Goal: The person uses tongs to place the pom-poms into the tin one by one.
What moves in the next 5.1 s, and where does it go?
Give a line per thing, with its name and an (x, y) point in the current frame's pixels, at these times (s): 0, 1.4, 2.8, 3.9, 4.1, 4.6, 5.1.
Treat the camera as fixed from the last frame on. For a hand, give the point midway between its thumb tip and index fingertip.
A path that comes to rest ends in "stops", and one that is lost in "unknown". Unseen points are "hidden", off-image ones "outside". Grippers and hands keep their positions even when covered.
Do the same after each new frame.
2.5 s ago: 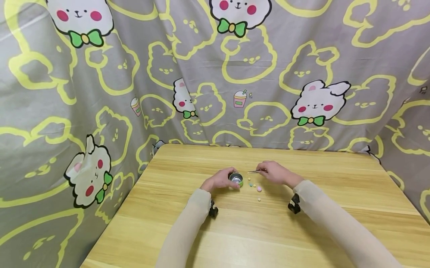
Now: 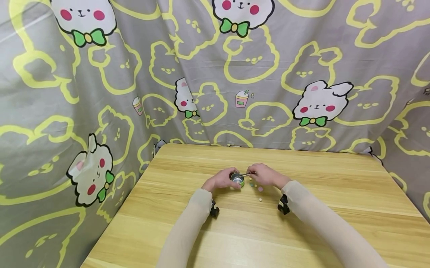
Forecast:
small metal tongs: (246, 175) (263, 177) (269, 184) stops
right hand: (249, 177) (266, 180) (272, 187) (273, 188) stops

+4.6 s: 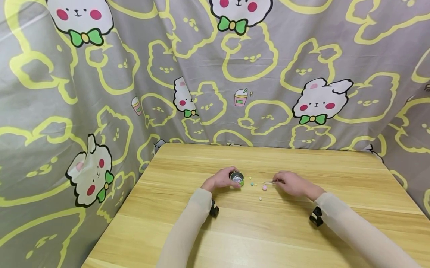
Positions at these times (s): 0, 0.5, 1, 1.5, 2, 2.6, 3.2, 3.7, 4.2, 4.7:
small metal tongs: (271, 182) (271, 183) (271, 183) (271, 181) (267, 178) (257, 172) (249, 172) stops
large pink pom-pom: (265, 188) (265, 188) (265, 187) (264, 186) (260, 182) (251, 176) (242, 176) stops
right hand: (276, 185) (275, 186) (275, 185) (275, 183) (271, 180) (261, 174) (252, 174) stops

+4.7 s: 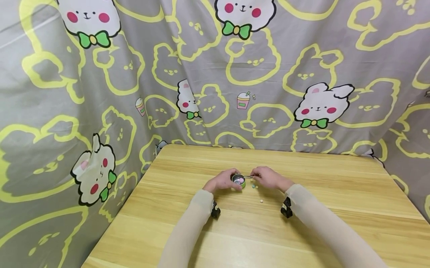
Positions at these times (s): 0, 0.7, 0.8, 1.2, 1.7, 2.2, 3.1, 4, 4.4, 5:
small metal tongs: (249, 176) (253, 177) (253, 177) (255, 176) (260, 176) (267, 181) (270, 194) (270, 196) (269, 195) (270, 187)
small white pom-pom: (261, 201) (261, 201) (261, 201) (261, 201) (261, 201) (261, 201) (261, 201) (262, 199) (261, 198) (262, 191)
right hand: (253, 178) (256, 179) (256, 179) (258, 178) (262, 178) (268, 184) (273, 196) (273, 199) (273, 197) (274, 190)

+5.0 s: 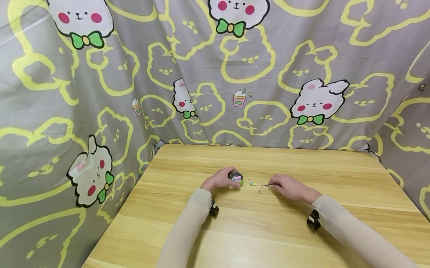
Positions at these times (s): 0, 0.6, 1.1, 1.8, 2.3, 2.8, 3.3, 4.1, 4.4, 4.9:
small metal tongs: (267, 185) (265, 178) (260, 174) (252, 172) (247, 172) (245, 174) (246, 174) (258, 176) (263, 179) (263, 181)
small white pom-pom: (259, 188) (257, 179) (252, 175) (244, 173) (239, 174) (237, 176) hidden hidden hidden hidden
right hand: (271, 187) (269, 180) (264, 176) (255, 173) (250, 174) (249, 175) (249, 176) (262, 178) (266, 182) (266, 183)

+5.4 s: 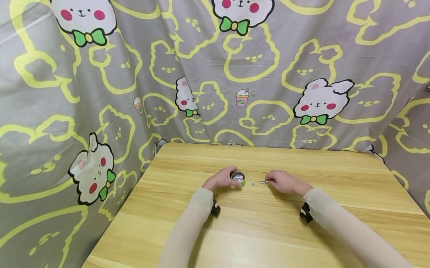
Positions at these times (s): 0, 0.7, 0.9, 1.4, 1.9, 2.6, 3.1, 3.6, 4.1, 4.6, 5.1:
small metal tongs: (265, 181) (264, 181) (264, 182) (265, 181) (265, 177) (262, 171) (258, 170) (252, 170) (248, 173) stops
small pale green pom-pom: (257, 184) (256, 184) (257, 184) (257, 183) (257, 179) (254, 173) (250, 171) (244, 172) (240, 175) (238, 177) hidden
right hand: (268, 184) (267, 184) (267, 185) (268, 184) (268, 180) (266, 174) (261, 172) (255, 172) (251, 175) stops

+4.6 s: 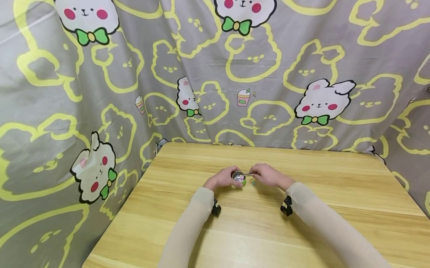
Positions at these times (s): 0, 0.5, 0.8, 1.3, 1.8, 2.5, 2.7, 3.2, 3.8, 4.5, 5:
small metal tongs: (247, 174) (249, 175) (252, 175) (261, 176) (263, 180) (262, 180) (262, 179) (262, 181) (262, 181) (265, 178) (264, 174)
right hand: (251, 176) (252, 177) (255, 177) (264, 178) (267, 182) (266, 182) (266, 182) (265, 183) (265, 183) (268, 180) (267, 176)

